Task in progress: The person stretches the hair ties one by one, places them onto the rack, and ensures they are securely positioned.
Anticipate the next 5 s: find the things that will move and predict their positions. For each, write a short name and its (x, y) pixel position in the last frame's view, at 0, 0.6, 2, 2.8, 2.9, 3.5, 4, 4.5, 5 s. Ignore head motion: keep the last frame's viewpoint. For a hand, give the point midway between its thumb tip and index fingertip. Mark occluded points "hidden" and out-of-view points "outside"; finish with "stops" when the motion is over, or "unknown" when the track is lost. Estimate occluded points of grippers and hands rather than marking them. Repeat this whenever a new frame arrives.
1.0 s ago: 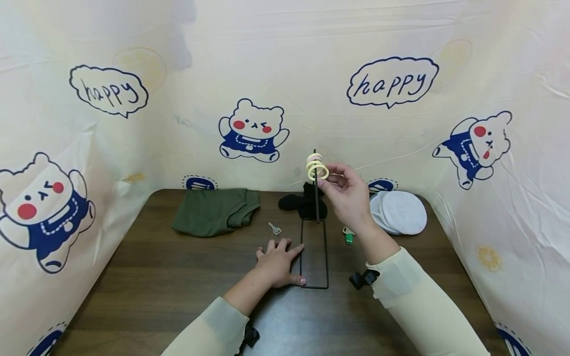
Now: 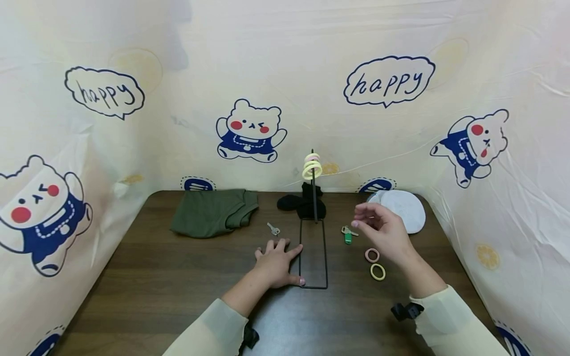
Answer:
pink hair tie: (371, 255) (371, 255) (374, 258) (357, 238) (353, 235) (338, 227) (324, 225) (317, 210) (319, 181)
right hand: (345, 216) (363, 242) (367, 257) (352, 240) (348, 238) (333, 232) (321, 228) (313, 214) (311, 185)

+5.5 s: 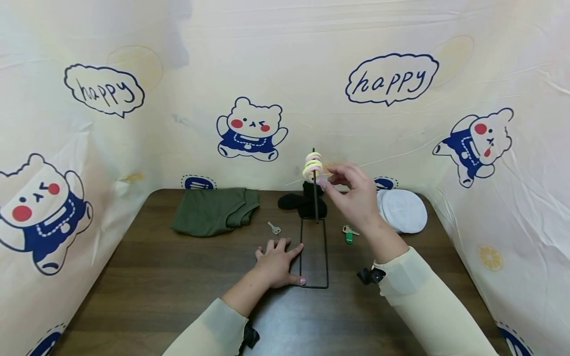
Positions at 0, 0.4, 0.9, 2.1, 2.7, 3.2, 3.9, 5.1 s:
yellow hair tie: (378, 271) (378, 271) (378, 271) (378, 271) (377, 272) (368, 262) (344, 241) (316, 214)
right hand: (315, 179) (329, 201) (346, 229) (367, 272) (368, 272) (361, 264) (339, 244) (313, 219)

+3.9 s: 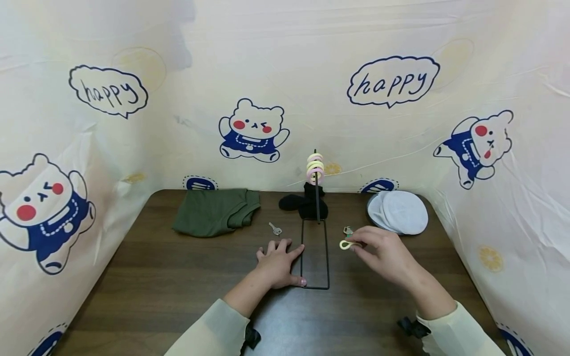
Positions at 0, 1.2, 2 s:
yellow hair tie: (347, 244) (322, 220) (313, 180)
right hand: (340, 246) (316, 222) (311, 181)

